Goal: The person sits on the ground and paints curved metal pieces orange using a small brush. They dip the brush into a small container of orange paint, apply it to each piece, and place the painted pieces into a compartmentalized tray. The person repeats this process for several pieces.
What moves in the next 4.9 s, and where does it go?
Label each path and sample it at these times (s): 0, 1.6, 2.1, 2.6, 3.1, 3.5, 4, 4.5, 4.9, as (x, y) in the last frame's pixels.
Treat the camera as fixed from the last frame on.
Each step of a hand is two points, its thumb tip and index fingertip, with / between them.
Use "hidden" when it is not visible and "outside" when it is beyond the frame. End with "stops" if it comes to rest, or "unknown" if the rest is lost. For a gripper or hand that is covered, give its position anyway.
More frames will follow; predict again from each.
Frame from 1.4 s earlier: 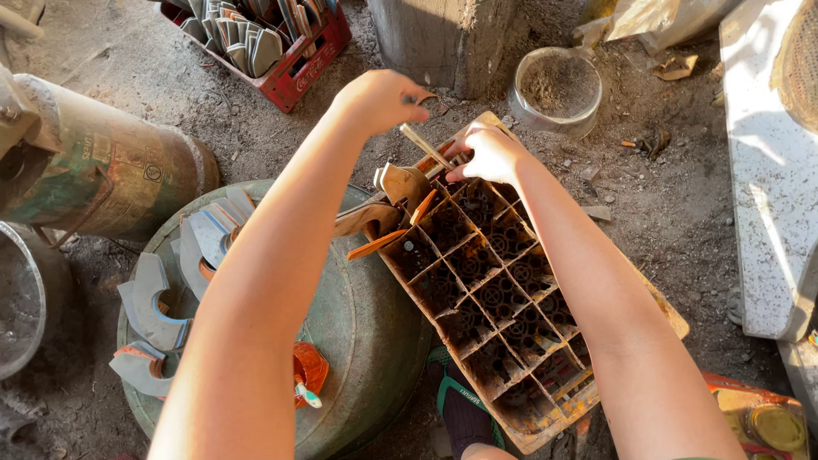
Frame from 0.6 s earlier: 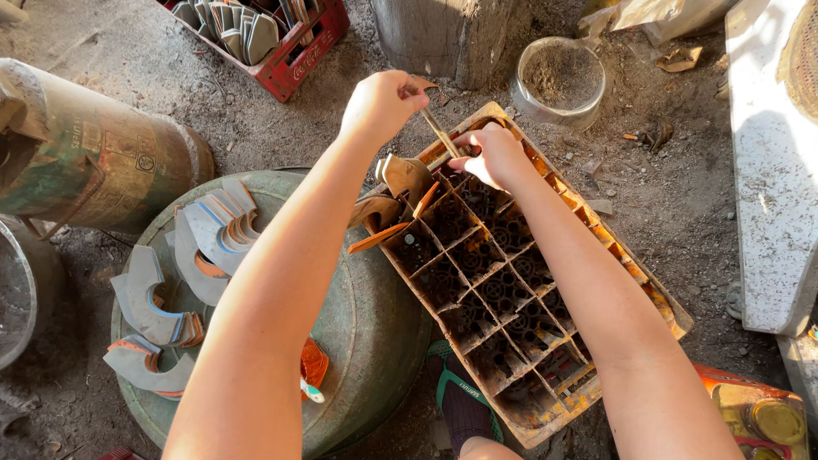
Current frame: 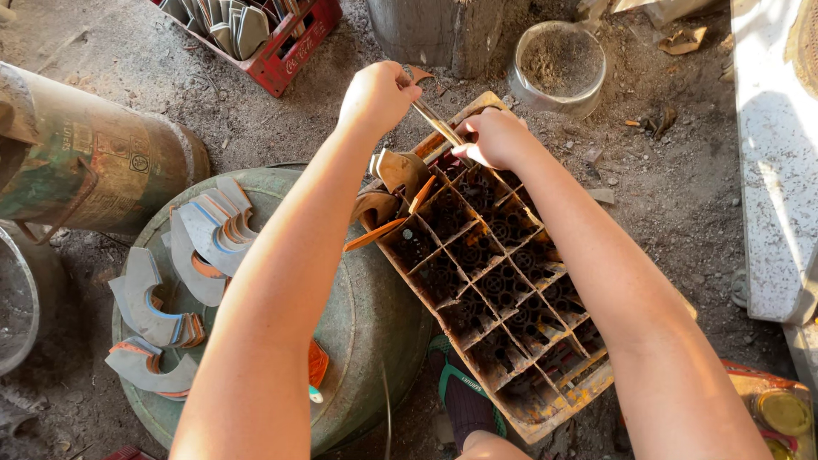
cream-edged stack of curved pieces: (438, 124) (329, 368) stops
green and white toothbrush: (313, 394) (313, 394) (313, 394) (343, 354) (303, 381) (269, 414) (271, 397) (276, 393) (290, 385)
left hand: (418, 93)/(404, 88) (281, 13)/(275, 41) (239, 298)/(233, 288) (312, 345)/(289, 345) (342, 370)/(262, 342) (344, 361)/(253, 353) (343, 351)/(277, 332) (349, 350)/(279, 328) (346, 352)/(298, 338)
right hand: (457, 157)/(460, 141) (531, 80)/(531, 79) (361, 284)/(367, 262) (385, 309)/(387, 303) (353, 331)/(360, 324) (333, 342)/(342, 335) (346, 324)/(350, 317) (356, 323)/(341, 312) (374, 323)/(370, 313)

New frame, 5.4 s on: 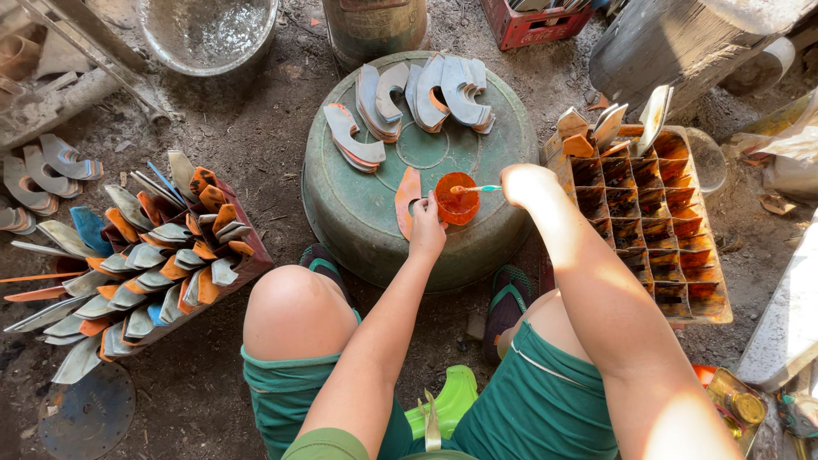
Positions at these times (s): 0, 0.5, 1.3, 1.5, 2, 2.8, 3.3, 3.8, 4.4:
orange curved flat piece: (405, 202) (405, 202) (405, 202) (405, 202) (405, 202) (392, 114) (395, 152) (411, 116) (438, 122)
green and white toothbrush: (483, 188) (484, 183) (509, 182) (515, 181) (527, 161) (498, 172) (495, 171) (509, 151) (500, 124)
left hand: (441, 226)/(427, 190) (441, 224)/(422, 198) (419, 214)/(400, 193) (407, 184)/(386, 161) (416, 234)/(387, 229) (381, 143)/(376, 134) (383, 184)/(378, 182) (402, 162)/(398, 146) (425, 163)/(422, 148)
right hand: (527, 199)/(513, 195) (528, 192)/(514, 187) (538, 184)/(518, 175) (526, 186)/(524, 172) (540, 179)/(538, 166) (517, 179)/(513, 185) (513, 193)/(515, 189) (526, 167)/(512, 169) (512, 151)/(516, 136)

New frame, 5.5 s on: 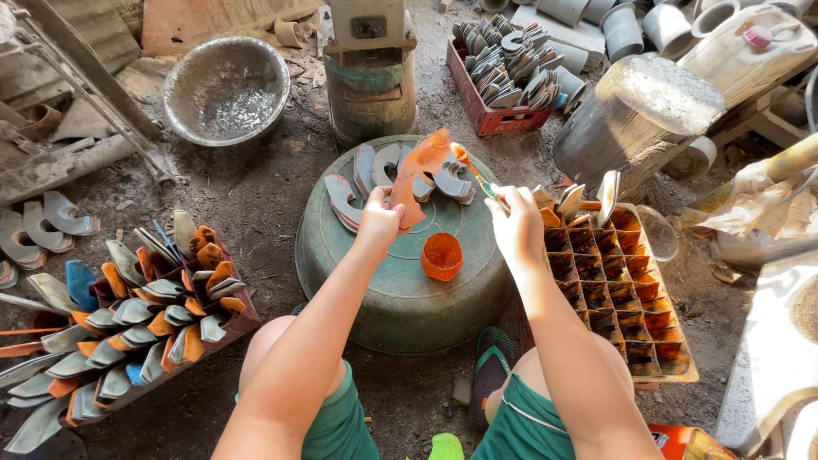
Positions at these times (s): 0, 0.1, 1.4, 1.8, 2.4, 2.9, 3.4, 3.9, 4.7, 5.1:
orange curved flat piece: (413, 170) (424, 173) (411, 164) (417, 169) (424, 174) (421, 168) (417, 170) (401, 156) (407, 156) (409, 162)
green and white toothbrush: (481, 179) (479, 179) (454, 180) (438, 189) (477, 176) (489, 168) (436, 191) (441, 256) (464, 246) (487, 229)
left hand: (404, 204)/(400, 190) (412, 207)/(408, 192) (402, 197)/(399, 184) (408, 200)/(402, 186) (411, 202)/(409, 187) (403, 199)/(402, 186) (402, 197)/(399, 183) (394, 187)/(389, 175) (398, 187)/(395, 174) (399, 190)/(395, 176)
right hand: (489, 201)/(494, 190) (477, 203)/(484, 194) (472, 201)/(476, 193) (456, 206)/(459, 198) (491, 191)/(496, 180) (495, 187)/(500, 178) (452, 204)/(455, 197) (453, 252)/(455, 250) (479, 242)/(490, 242) (506, 226)/(507, 237)

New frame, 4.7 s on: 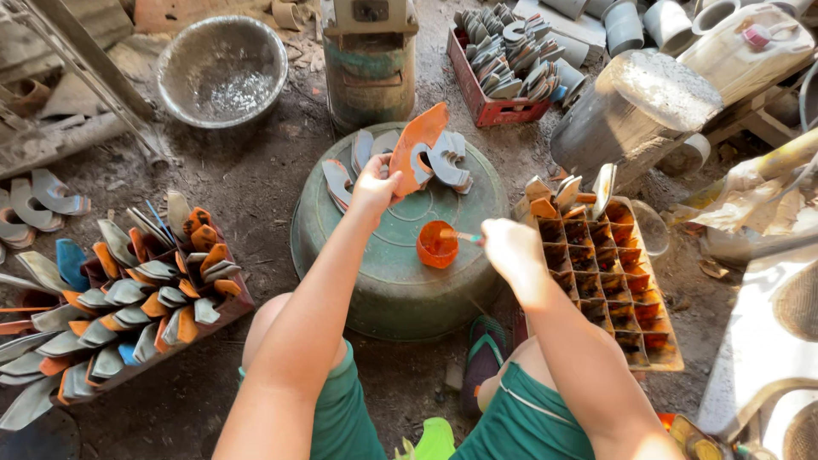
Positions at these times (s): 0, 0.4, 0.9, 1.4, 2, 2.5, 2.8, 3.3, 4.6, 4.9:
orange curved flat piece: (412, 144) (413, 150) (417, 152) (436, 164) (424, 152) (423, 153) (431, 157) (419, 145) (426, 164) (429, 159)
green and white toothbrush: (467, 236) (490, 220) (494, 196) (497, 180) (493, 168) (495, 178) (489, 169) (472, 169) (456, 177) (465, 176)
left hand: (401, 176)/(398, 162) (402, 178)/(398, 164) (406, 181)/(403, 168) (418, 193)/(420, 179) (408, 184)/(407, 171) (406, 183)/(405, 168) (415, 187)/(415, 173) (403, 181)/(402, 165) (413, 188)/(413, 177) (414, 186)/(413, 175)
right hand: (481, 232)/(493, 232) (509, 217)/(510, 228) (513, 204)/(511, 216) (495, 200)/(506, 199) (498, 187)/(494, 190) (503, 184)/(493, 189) (490, 185)/(496, 183) (491, 188)/(481, 185) (474, 193)/(479, 179) (477, 192)/(482, 179)

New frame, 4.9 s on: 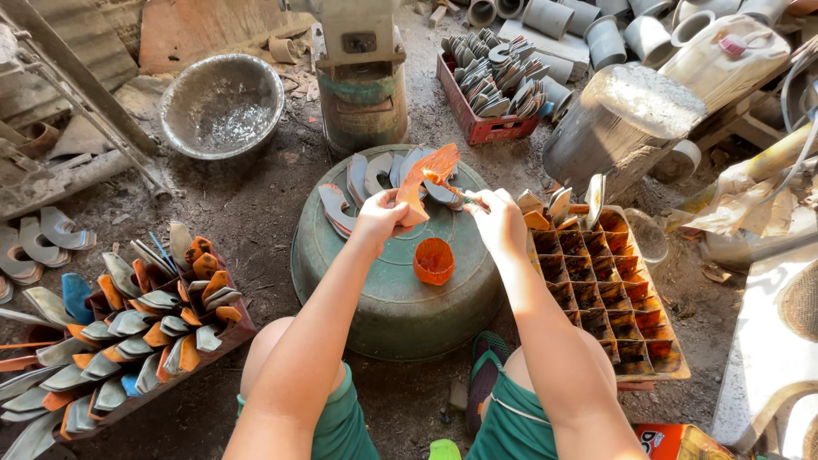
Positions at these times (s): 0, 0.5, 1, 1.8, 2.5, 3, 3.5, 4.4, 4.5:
orange curved flat piece: (421, 176) (425, 175) (424, 183) (426, 202) (419, 202) (423, 206) (424, 194) stops
green and white toothbrush: (455, 192) (470, 185) (485, 183) (465, 206) (439, 215) (461, 193) (462, 195) (458, 207) (473, 190)
left hand: (407, 203)/(406, 193) (407, 202)/(407, 189) (407, 206)/(408, 195) (399, 237)/(411, 211) (382, 227)/(396, 210) (385, 230)/(401, 212) (391, 227)/(406, 202) stops
right hand: (467, 207)/(472, 194) (478, 204)/(477, 197) (491, 199)/(497, 189) (488, 220)/(484, 205) (463, 218)/(464, 207) (465, 214)/(467, 204) (472, 213)/(477, 200) (477, 215)/(476, 205) (483, 210)/(478, 202)

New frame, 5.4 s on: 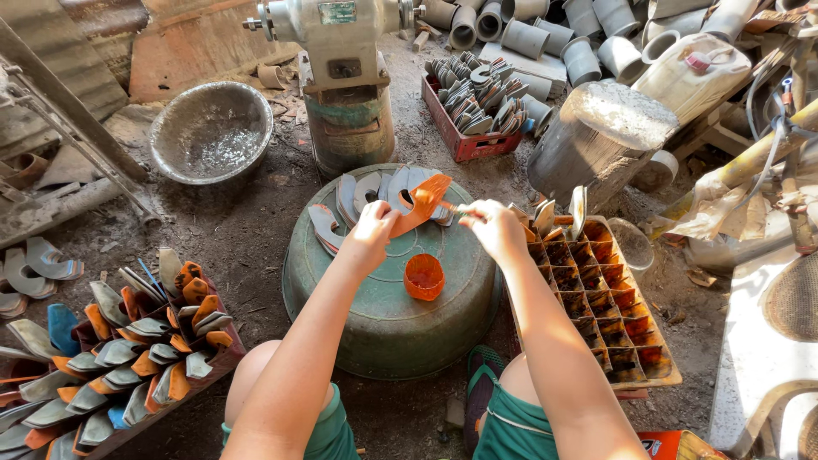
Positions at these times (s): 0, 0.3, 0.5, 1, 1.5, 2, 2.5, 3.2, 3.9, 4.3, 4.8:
orange curved flat piece: (419, 208) (421, 202) (416, 198) (418, 190) (413, 183) (424, 186) (432, 172) (447, 198) (425, 204) (402, 204) (405, 205)
green and white toothbrush: (449, 207) (469, 191) (444, 210) (435, 216) (429, 218) (457, 195) (467, 183) (493, 172) (463, 207) (435, 276) (461, 242)
left hand: (381, 239)/(398, 215) (384, 236)/(400, 210) (386, 235)/(392, 195) (398, 228)/(382, 175) (397, 223)/(373, 173) (403, 228)/(382, 175) (443, 229)/(384, 178) (416, 241)/(421, 185) (392, 225)/(395, 197) (378, 231)/(373, 213) (385, 238)/(375, 215)
right hand: (463, 219)/(465, 205) (475, 207)/(477, 194) (456, 226)/(457, 213) (454, 227)/(453, 216) (450, 229)/(450, 218) (462, 211)/(466, 200) (442, 209)/(444, 208) (479, 204)/(477, 202) (469, 230)/(478, 238) (450, 268)/(452, 268) (481, 247)/(480, 249)

